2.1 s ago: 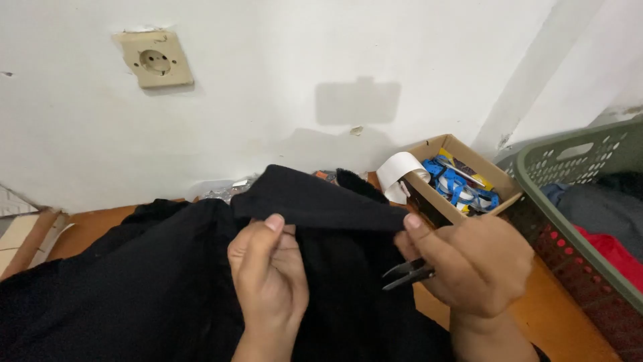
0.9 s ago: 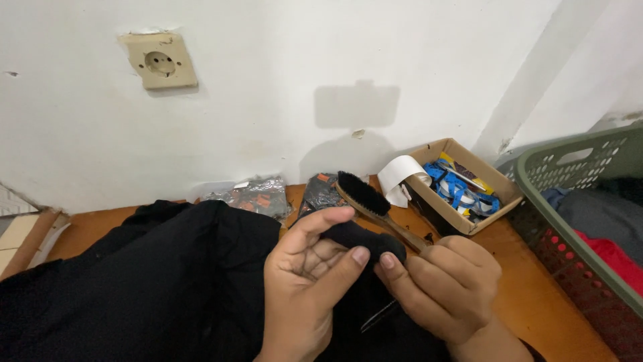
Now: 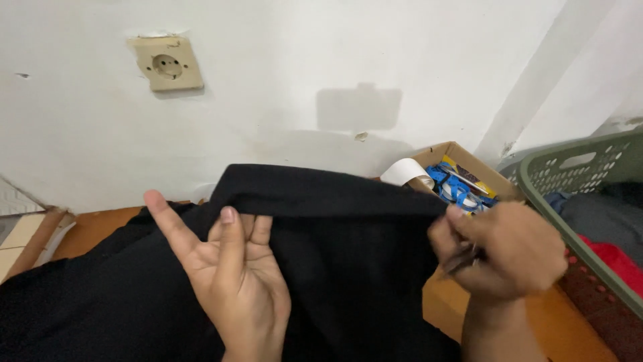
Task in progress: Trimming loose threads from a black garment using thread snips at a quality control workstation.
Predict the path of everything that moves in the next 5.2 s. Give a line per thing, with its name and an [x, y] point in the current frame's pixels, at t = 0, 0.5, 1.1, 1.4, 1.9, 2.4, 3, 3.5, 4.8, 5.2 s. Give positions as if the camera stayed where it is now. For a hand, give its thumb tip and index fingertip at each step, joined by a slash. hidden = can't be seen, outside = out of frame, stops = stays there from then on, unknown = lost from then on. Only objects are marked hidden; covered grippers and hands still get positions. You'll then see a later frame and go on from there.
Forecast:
black garment: [342, 261] [350, 301] [368, 308] [371, 308] [378, 314] [380, 316] [375, 316] [364, 305] stops
metal thread snips: [464, 257] [467, 237] [441, 216] [424, 213] [425, 241] [437, 227] [458, 198] [403, 234] [398, 227] [395, 235]
left hand: [231, 212]/[146, 199] [313, 224]/[229, 179] [380, 253]/[316, 170] [372, 242]/[315, 177] [371, 244]/[320, 185] [379, 248]/[342, 187] [375, 244]/[362, 203] [343, 226]/[325, 191] [358, 238]/[308, 182] [353, 235]/[284, 179]
right hand: [459, 201]/[455, 215] [415, 226]/[418, 218] [407, 207]/[403, 221] [389, 206]/[387, 205] [374, 231]/[378, 218] [400, 214]/[396, 213] [434, 182]/[422, 181] [393, 237]/[391, 223] [385, 227]/[390, 229] [382, 239]/[383, 224]

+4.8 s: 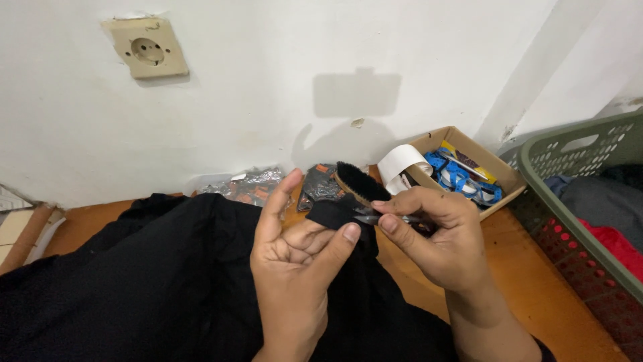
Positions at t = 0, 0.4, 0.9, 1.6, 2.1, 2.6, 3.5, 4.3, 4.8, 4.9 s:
left hand: [351, 231]/[297, 173] [346, 229]/[272, 169] [345, 229]/[272, 172] [347, 231]/[269, 178] [345, 231]/[271, 175] [350, 230]/[295, 179] [356, 232]/[312, 187] [353, 228]/[317, 195] stops

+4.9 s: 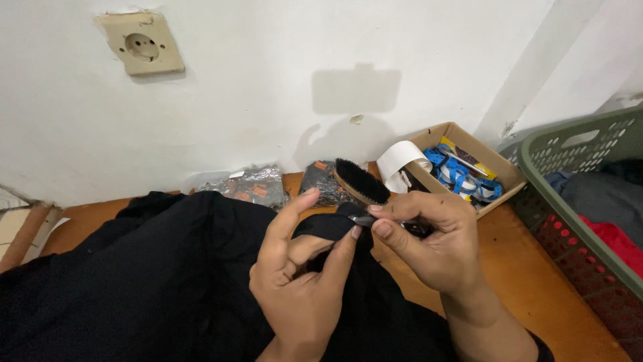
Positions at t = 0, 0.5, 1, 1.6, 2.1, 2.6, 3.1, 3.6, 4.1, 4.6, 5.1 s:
left hand: [352, 227]/[313, 192] [358, 229]/[276, 177] [359, 231]/[278, 172] [351, 229]/[281, 172] [352, 229]/[281, 172] [356, 227]/[273, 174] [355, 227]/[275, 179] [348, 223]/[287, 172] [351, 226]/[294, 174] [348, 223]/[283, 180] [351, 221]/[291, 191]
right hand: [376, 224]/[377, 217] [387, 219]/[390, 213] [375, 222]/[378, 208] [374, 220]/[378, 210] [377, 218]/[381, 218] [375, 220]/[376, 209] [377, 216]/[382, 223] [375, 217]/[382, 219] [371, 216]/[376, 217] [373, 219]/[376, 209] [375, 216]/[378, 215]

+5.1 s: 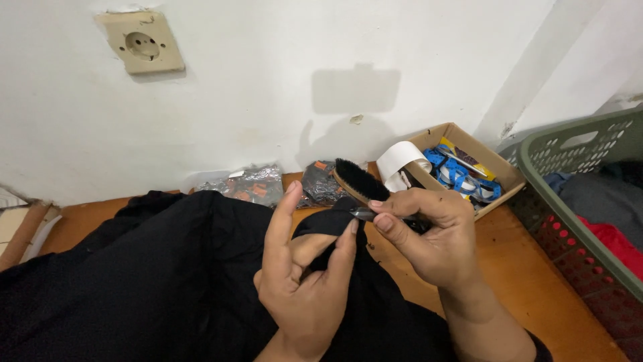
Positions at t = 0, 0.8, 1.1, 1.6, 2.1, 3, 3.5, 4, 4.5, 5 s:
black garment: [370, 302] [374, 301] [375, 301] [376, 301] [377, 306] [373, 301] [353, 298] [347, 302] [313, 306] [329, 359]
metal thread snips: [387, 216] [387, 217] [388, 217] [390, 220] [390, 226] [417, 209] [407, 195] [430, 187] [435, 247] [513, 354]
left hand: [351, 221]/[292, 191] [351, 225]/[317, 212] [352, 226]/[309, 217] [341, 234]/[331, 242] [357, 251]/[355, 252] [357, 239]/[342, 249] [327, 233]/[355, 192] [344, 257]/[346, 209] [258, 185]/[253, 159] [258, 252]/[140, 188]
right hand: [375, 216]/[379, 215] [378, 221]/[380, 215] [378, 219]/[393, 227] [378, 222]/[393, 230] [377, 226]/[390, 232] [424, 214]/[393, 193] [371, 204]/[398, 212] [385, 201]/[414, 209] [393, 231]/[424, 251] [473, 330]/[503, 359]

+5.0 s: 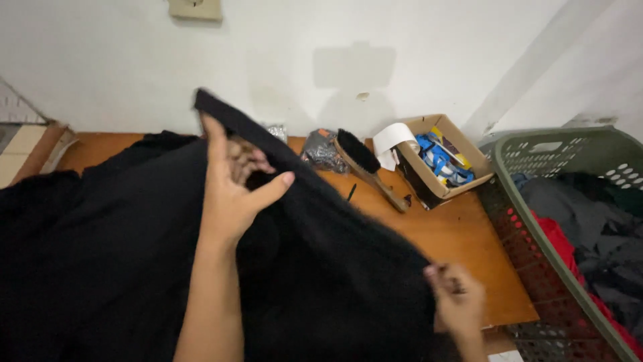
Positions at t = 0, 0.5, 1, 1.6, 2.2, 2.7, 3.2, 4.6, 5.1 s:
black garment: [321, 266] [272, 307] [220, 307] [290, 334] [308, 329] [288, 335] [314, 323] [304, 301] [303, 300]
metal thread snips: [455, 287] [457, 277] outside [482, 335] [468, 269] [470, 278] [457, 275] stops
left hand: [286, 173]/[204, 108] [168, 274]/[35, 322] [209, 295]/[107, 322] [204, 315]/[128, 298] [235, 321]/[185, 287] [210, 291]/[185, 259] [238, 303]/[200, 259] [243, 304]/[179, 298] [190, 312]/[146, 278]
right hand: [430, 271]/[447, 292] [449, 261]/[452, 282] [247, 354]/[277, 337] [458, 289]/[458, 329] [449, 255]/[446, 258] [446, 283]/[472, 262] [392, 296]/[402, 285] [400, 290]/[412, 300] [433, 255]/[446, 260]

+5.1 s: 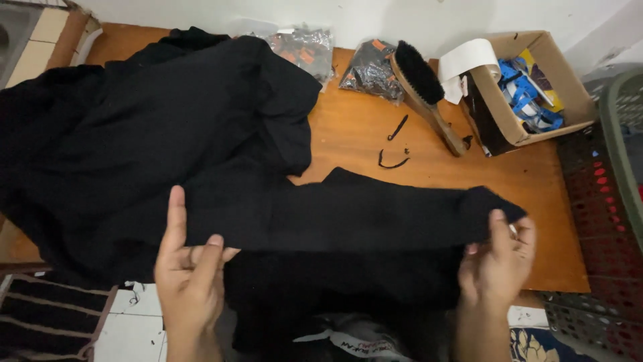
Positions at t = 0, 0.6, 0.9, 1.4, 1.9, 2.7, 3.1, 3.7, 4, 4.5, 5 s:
black garment: [337, 241] [332, 249] [338, 251] [337, 257] [333, 257] [336, 254] [330, 253] [310, 253] [292, 263] [290, 273] [304, 274]
left hand: [216, 237]/[171, 195] [237, 237]/[175, 201] [239, 232]/[208, 215] [220, 231]/[190, 224] [211, 230]/[183, 222] [187, 253]/[80, 228] [170, 227]/[115, 211] [169, 226]/[124, 211] [173, 229]/[125, 216] [183, 280]/[132, 233] [231, 268]/[248, 246]
right hand: [496, 213]/[512, 221] [480, 214]/[529, 190] [471, 227]/[486, 235] [525, 232]/[510, 231] [538, 232]/[537, 236] [525, 233]/[532, 236] [492, 196]/[507, 214] [418, 218]/[419, 229] [312, 248]/[303, 238] [321, 229]/[312, 232] [378, 238]/[364, 236]

